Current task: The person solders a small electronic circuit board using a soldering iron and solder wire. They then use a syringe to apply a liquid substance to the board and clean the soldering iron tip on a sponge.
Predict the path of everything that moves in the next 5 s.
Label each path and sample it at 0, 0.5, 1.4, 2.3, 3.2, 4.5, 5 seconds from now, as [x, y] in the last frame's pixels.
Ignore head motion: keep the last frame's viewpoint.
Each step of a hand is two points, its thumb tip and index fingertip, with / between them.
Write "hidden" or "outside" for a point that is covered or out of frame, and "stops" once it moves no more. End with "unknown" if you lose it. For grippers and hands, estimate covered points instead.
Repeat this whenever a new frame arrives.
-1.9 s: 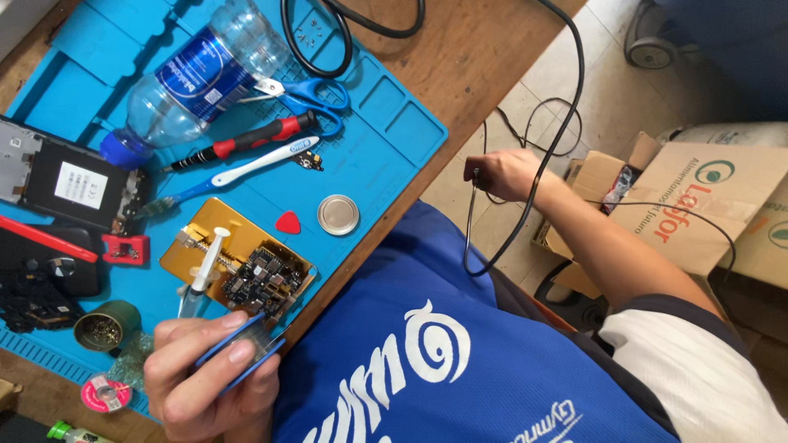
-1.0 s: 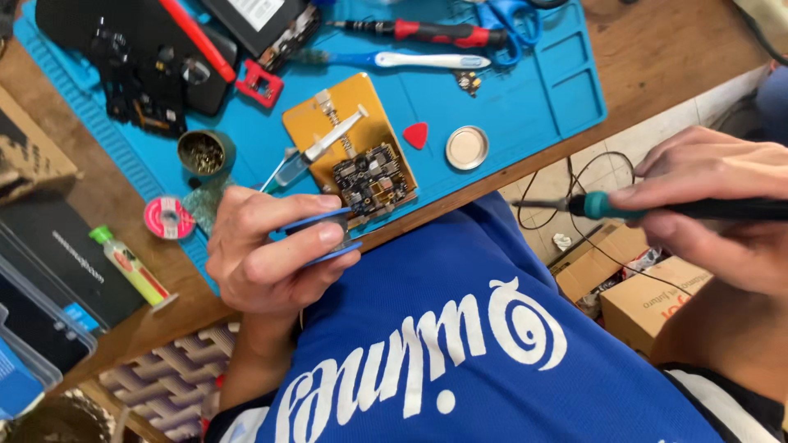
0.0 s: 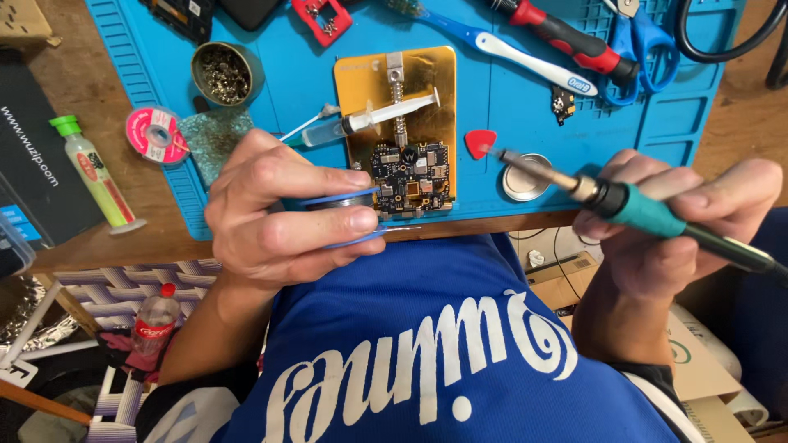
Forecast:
soldering iron with teal grip: [640, 212] [620, 226] [613, 231] [610, 229] [607, 230] [606, 228] [566, 239]
blue spool of solder wire: [342, 218] [343, 218] [353, 214] [362, 214] [366, 214] [284, 257] [273, 247]
left hand: [380, 242]/[366, 221] [381, 254]/[358, 225] [393, 244]/[375, 221] [396, 244]/[382, 220] [404, 242]/[394, 220] [322, 281]/[299, 261] [316, 268]/[296, 247]
right hand: [684, 250]/[688, 216] [675, 248]/[662, 222] [671, 254]/[658, 222] [666, 251]/[662, 219] [667, 249]/[663, 224] [614, 255]/[668, 226] [581, 264]/[596, 236]

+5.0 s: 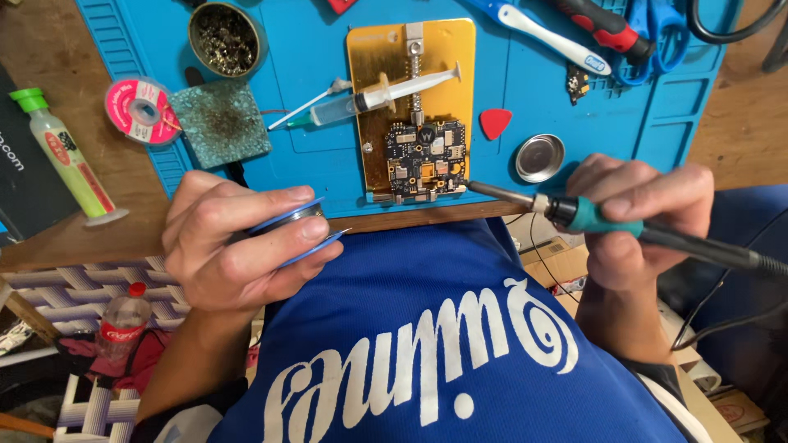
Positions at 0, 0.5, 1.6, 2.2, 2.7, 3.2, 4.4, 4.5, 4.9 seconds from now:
soldering iron with teal grip: [597, 218] [571, 243] [570, 238] [564, 237] [563, 239] [563, 239] [563, 240] [561, 240] [573, 238]
right hand: [615, 242]/[626, 214] [567, 264]/[590, 244] [573, 261]/[596, 242] [562, 261]/[587, 243] [563, 261]/[586, 241] [562, 261]/[586, 243] [564, 262]/[584, 242] [560, 262]/[584, 244] [576, 260]/[600, 240]

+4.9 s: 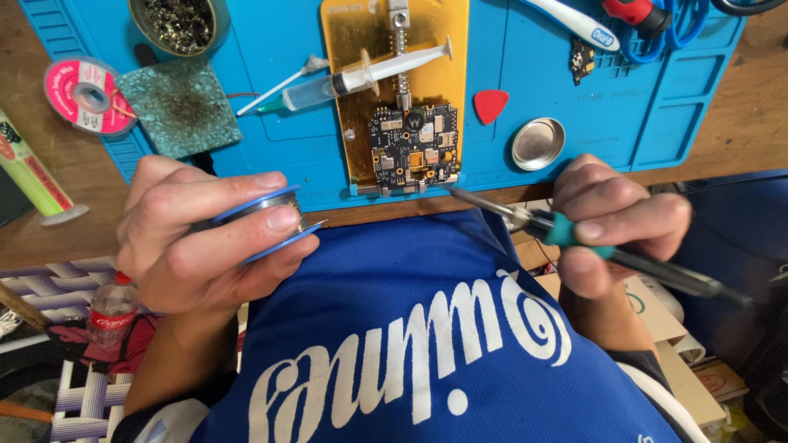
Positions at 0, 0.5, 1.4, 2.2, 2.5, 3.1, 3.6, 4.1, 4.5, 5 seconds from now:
soldering iron with teal grip: [574, 234] [649, 229] [633, 215] [645, 213] [659, 237] [685, 212] [615, 175] [585, 180] [580, 178] [573, 165]
blue spool of solder wire: [266, 224] [270, 228] hidden hidden [87, 197] stops
pink spool of copper desoldering braid: [91, 96] [91, 96] [91, 96] [101, 220] [213, 233] [389, 252] [372, 255] [369, 250] [371, 256] [371, 249]
dirty green square sponge: [181, 107] [181, 107] [181, 107] [203, 129] [276, 154] [246, 146] stops
left hand: [313, 247]/[285, 225] [294, 266]/[261, 233] [104, 201]/[31, 131] [53, 325]/[31, 272] [224, 295]/[271, 323] [482, 332]/[401, 302] [436, 286]/[480, 284] [430, 262]/[461, 264] [423, 265]/[458, 276] [440, 272]/[453, 266]
right hand: [577, 258]/[603, 236] [685, 255]/[676, 222] [785, 314]/[666, 219] [768, 327]/[668, 239] [747, 348]/[661, 275] [524, 297]/[628, 288] [495, 266]/[574, 239] [498, 283]/[544, 237] [494, 274]/[539, 238] [490, 257]/[531, 213]

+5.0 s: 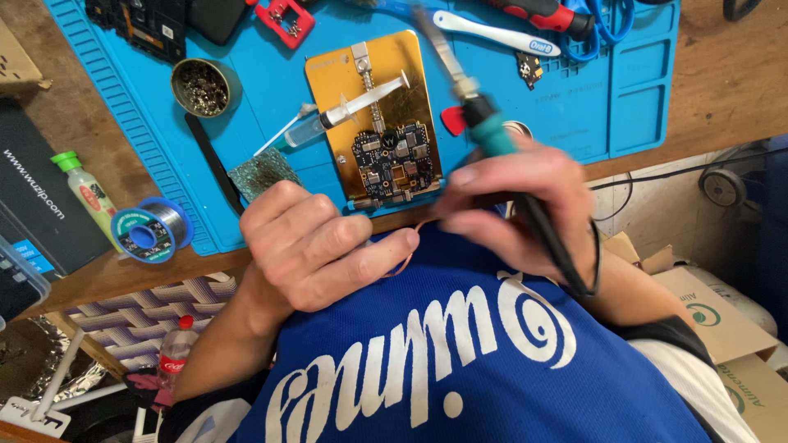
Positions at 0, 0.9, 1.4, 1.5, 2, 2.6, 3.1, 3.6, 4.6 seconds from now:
soldering iron with teal grip: [495, 140] [548, 213] [532, 212] [532, 212] [527, 211] stops
pink spool of copper desoldering braid: [363, 245] [366, 217] stops
left hand: [402, 243]/[415, 239] [398, 206]/[401, 205] [401, 205]/[398, 211] [402, 203]/[397, 210] [400, 202]/[398, 210] [403, 201]/[393, 213] [402, 201]/[400, 211] stops
right hand: [448, 229]/[467, 184] [560, 229]/[576, 208] [545, 228]/[558, 208] [544, 227]/[557, 207] [534, 227]/[550, 209] stops

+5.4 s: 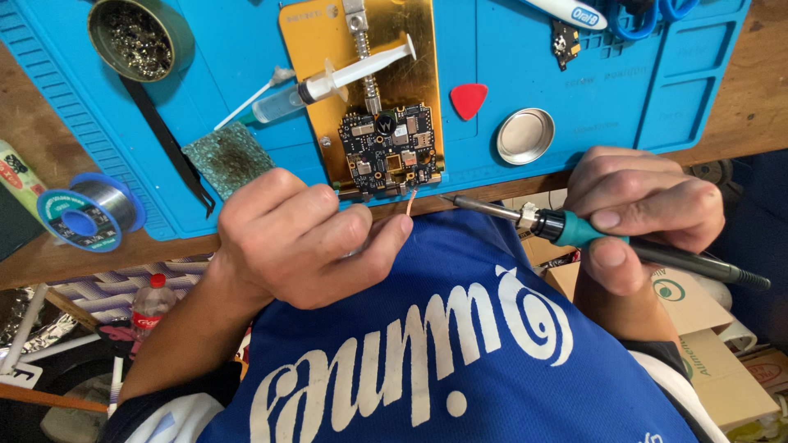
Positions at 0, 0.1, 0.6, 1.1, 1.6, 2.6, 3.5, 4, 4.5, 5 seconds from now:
soldering iron with teal grip: [581, 233] [580, 232] [557, 229] [547, 228] [544, 228] [544, 227] [545, 227] [544, 228] [544, 227] [578, 230]
left hand: [401, 216]/[389, 237] [403, 217]/[394, 233] [399, 212]/[390, 227] [399, 204]/[396, 219] [404, 204]/[392, 221] [398, 209]/[398, 219] [396, 210]/[393, 226] [396, 212]/[393, 225] [395, 210]/[392, 226] [406, 223]/[347, 249]
right hand: [607, 247]/[627, 229] [601, 245]/[621, 227] [570, 247]/[594, 226] [554, 246]/[585, 226] [551, 247]/[580, 228] [554, 249]/[582, 228] [553, 245]/[586, 227] [553, 248]/[583, 229] [558, 248]/[583, 228] [605, 254]/[625, 228]

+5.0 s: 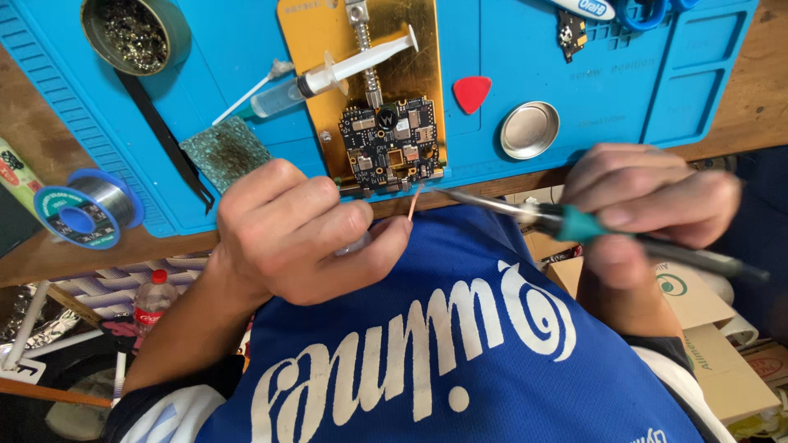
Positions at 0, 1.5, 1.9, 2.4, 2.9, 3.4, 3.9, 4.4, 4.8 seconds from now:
soldering iron with teal grip: [584, 225] [602, 225] [629, 239] [623, 234] [618, 213] [619, 209] [643, 208] outside [740, 269]
pink spool of copper desoldering braid: [353, 244] [110, 228] [72, 159] [51, 132] [27, 118] [4, 105] stops
left hand: [407, 219]/[347, 246] [109, 212]/[99, 205] [14, 109]/[22, 144] [50, 121]/outside outside [106, 175]/[127, 197] [60, 175]/[120, 208] [170, 191]/[182, 185] [172, 186]/[178, 191]
right hand: [611, 250]/[632, 223] [630, 257]/[652, 221] [652, 283]/[667, 241] [646, 276]/[660, 236] [642, 264]/[661, 218] [664, 252]/[664, 211] [680, 263]/[684, 210] outside [694, 256]/[712, 269]

